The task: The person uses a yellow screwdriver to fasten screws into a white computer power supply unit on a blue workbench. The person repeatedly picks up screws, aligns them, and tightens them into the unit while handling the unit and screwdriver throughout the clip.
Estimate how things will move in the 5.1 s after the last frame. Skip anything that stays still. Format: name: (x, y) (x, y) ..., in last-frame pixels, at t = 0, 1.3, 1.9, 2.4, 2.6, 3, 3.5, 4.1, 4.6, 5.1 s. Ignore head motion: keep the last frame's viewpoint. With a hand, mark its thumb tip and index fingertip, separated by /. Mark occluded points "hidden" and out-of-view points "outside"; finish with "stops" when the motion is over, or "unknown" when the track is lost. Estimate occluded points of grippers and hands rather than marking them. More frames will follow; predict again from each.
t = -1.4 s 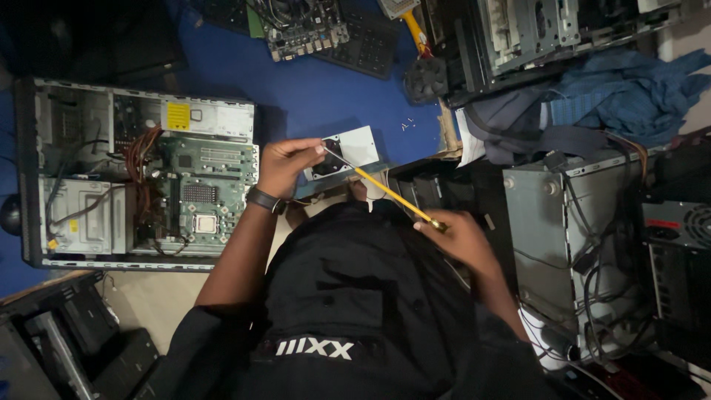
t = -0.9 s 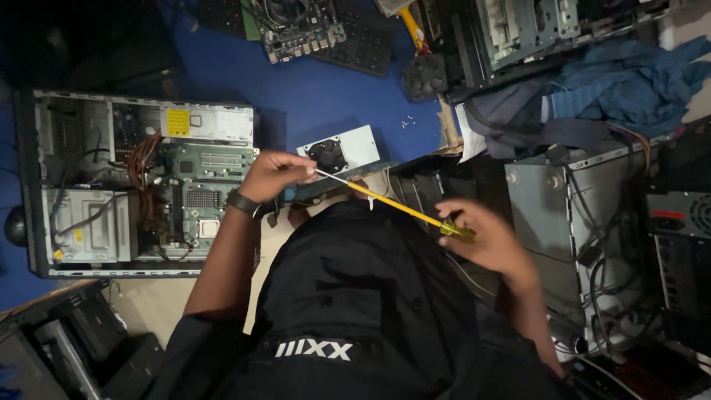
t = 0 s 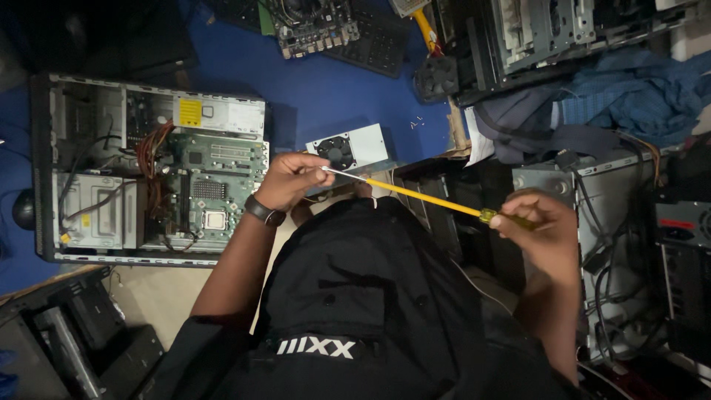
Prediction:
yellow screwdriver: (428, 199) (443, 122) (439, 118) (437, 119) (435, 120) (418, 128) (418, 134) (414, 133) (406, 134) (414, 123)
white power supply unit: (348, 151) (366, 155) (368, 152) (369, 152) (373, 151) (330, 145) stops
left hand: (320, 172)/(327, 163) (364, 136)/(379, 136) (364, 136)/(377, 138) (363, 136)/(378, 138) (366, 138)/(377, 135) (401, 136)/(411, 122) (407, 139)/(426, 120) (420, 138)/(427, 126) (418, 141)/(420, 121) (416, 136)/(430, 118)
right hand: (497, 221)/(505, 208) (437, 129)/(455, 95) (429, 126)/(448, 97) (427, 126)/(445, 97) (421, 131)/(439, 101) (405, 127)/(448, 125) (438, 148)/(443, 109) (431, 141)/(444, 125) (413, 124)/(439, 125) (410, 130)/(443, 119)

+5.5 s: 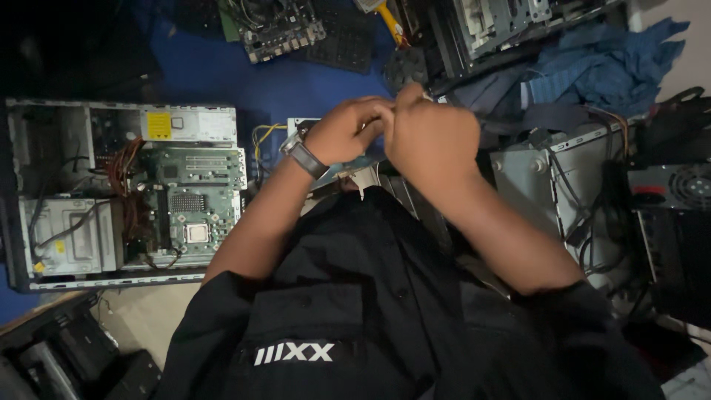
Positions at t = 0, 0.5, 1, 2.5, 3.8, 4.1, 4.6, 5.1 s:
yellow screwdriver: (412, 126) (447, 139) (433, 131) (467, 141) (466, 146) (429, 163) (397, 168) (392, 177)
white power supply unit: (302, 129) (331, 139) (330, 140) (356, 140) (345, 136) stops
small silver screw: hidden hidden hidden hidden hidden (375, 103) (334, 116) (325, 130)
left hand: (385, 128)/(395, 121) (318, 164)/(313, 112) (321, 167)/(301, 134) (378, 149)/(370, 114) (418, 122)/(419, 119) (359, 104)/(364, 101) (329, 117)/(335, 112) (320, 129)/(327, 127)
right hand: (378, 110)/(411, 113) (485, 137)/(493, 133) (464, 194)/(457, 182) (476, 214)/(475, 197) (485, 216)/(485, 205) (468, 202)/(471, 212) (439, 206)/(448, 218) (437, 210)/(437, 215)

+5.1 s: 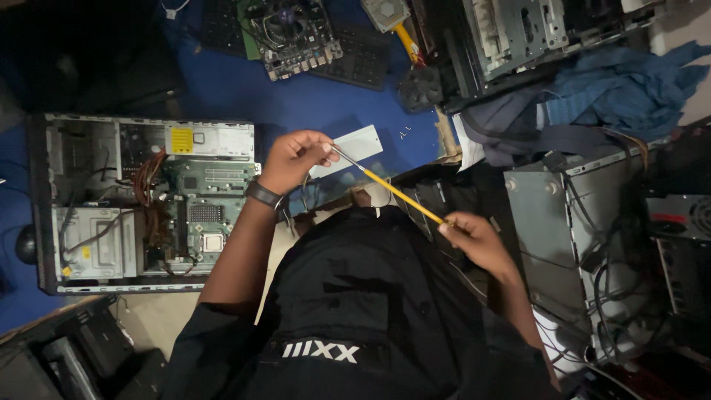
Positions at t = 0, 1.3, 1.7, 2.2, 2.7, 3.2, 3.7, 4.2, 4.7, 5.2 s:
yellow screwdriver: (397, 193) (450, 147) (448, 142) (439, 139) (437, 138) (440, 138) (451, 146) (452, 149) stops
small silver screw: (330, 146) (385, 137) (388, 134) (384, 136) (381, 135) (382, 136) (374, 139) stops
left hand: (325, 145)/(331, 143) (368, 161)/(358, 117) (370, 155)/(364, 123) (371, 155)/(366, 123) (371, 156)/(365, 124) (373, 156)/(366, 122) (372, 146)/(372, 133) (372, 142)/(374, 138) stops
right hand: (441, 229)/(442, 234) (459, 157)/(473, 136) (456, 149)/(468, 131) (448, 144)/(457, 128) (445, 140)/(454, 126) (448, 141)/(455, 126) (471, 149)/(477, 134) (472, 152)/(482, 138) (477, 155)/(487, 143) (473, 155)/(486, 144)

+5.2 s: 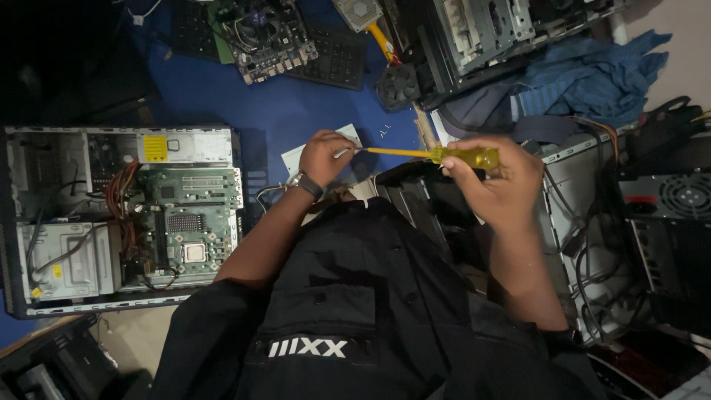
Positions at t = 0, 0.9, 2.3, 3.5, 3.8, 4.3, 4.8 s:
yellow screwdriver: (431, 154) (403, 137) (388, 118) (377, 116) (378, 111) (368, 129) (463, 158)
left hand: (353, 150)/(355, 147) (350, 139)/(358, 138) (376, 139)/(382, 121) (377, 119)/(380, 107) (369, 119)/(376, 106) (366, 130)/(368, 119) (370, 180)/(368, 178)
right hand: (448, 156)/(460, 144) (400, 138)/(426, 125) (390, 114)/(421, 100) (374, 109)/(395, 96) (400, 112)/(390, 96) (366, 122)/(391, 112) (526, 166)/(520, 167)

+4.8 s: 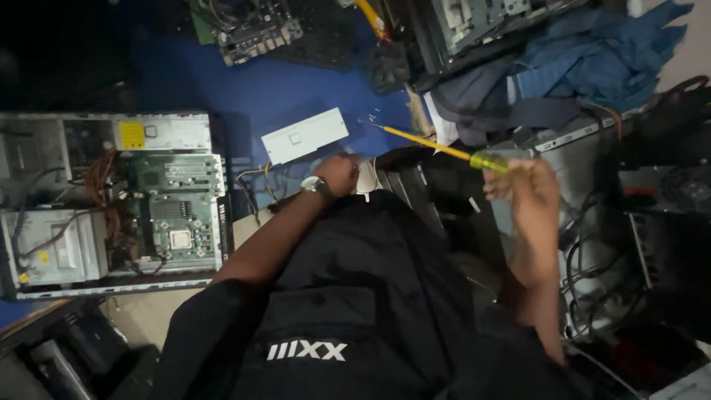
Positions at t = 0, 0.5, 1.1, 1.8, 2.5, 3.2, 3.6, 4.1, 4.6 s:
yellow screwdriver: (447, 149) (434, 150) (443, 136) (427, 116) (342, 167) (334, 188) (349, 221) (301, 204) (258, 173)
small silver screw: hidden hidden hidden hidden (253, 134) (243, 166) (259, 205) (281, 179) (281, 155)
left hand: (356, 170)/(355, 167) (376, 128)/(376, 121) (368, 117)/(367, 116) (378, 137)/(383, 127) (248, 146)/(248, 135) (236, 170)/(237, 159) (253, 207)/(257, 200) (275, 183)/(285, 177) (269, 163)/(282, 153)
right hand: (513, 159)/(507, 159) (488, 213)/(474, 199) (495, 207)/(480, 191) (449, 206)/(439, 185) (400, 200)/(396, 201) (391, 215)/(388, 211) (397, 239)/(401, 226) (343, 214)/(342, 190) (275, 174)/(271, 143)

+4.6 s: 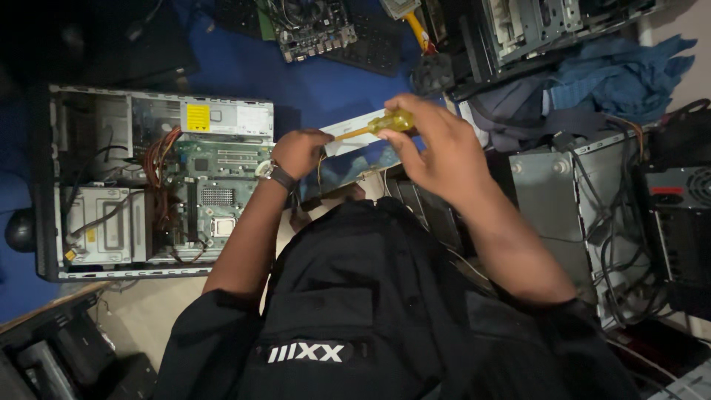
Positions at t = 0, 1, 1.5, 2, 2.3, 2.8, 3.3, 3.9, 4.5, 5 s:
yellow screwdriver: (372, 129) (362, 133) (339, 140) (340, 137) (326, 139) (331, 138) (335, 136) (340, 142) (337, 142) (330, 143)
white power supply unit: (355, 133) (355, 132) (344, 137) (348, 134) (339, 138) (345, 134) stops
left hand: (318, 147)/(332, 138) (325, 161)/(324, 125) (332, 156)/(325, 125) stops
right hand: (385, 132)/(395, 100) (365, 137)/(388, 116) (371, 133)/(363, 122) (370, 139)/(371, 131) (361, 130)/(364, 125) (361, 129)/(367, 127) (372, 128)/(376, 125) (373, 142)/(378, 142) (367, 137)/(374, 139) (365, 146)/(368, 142)

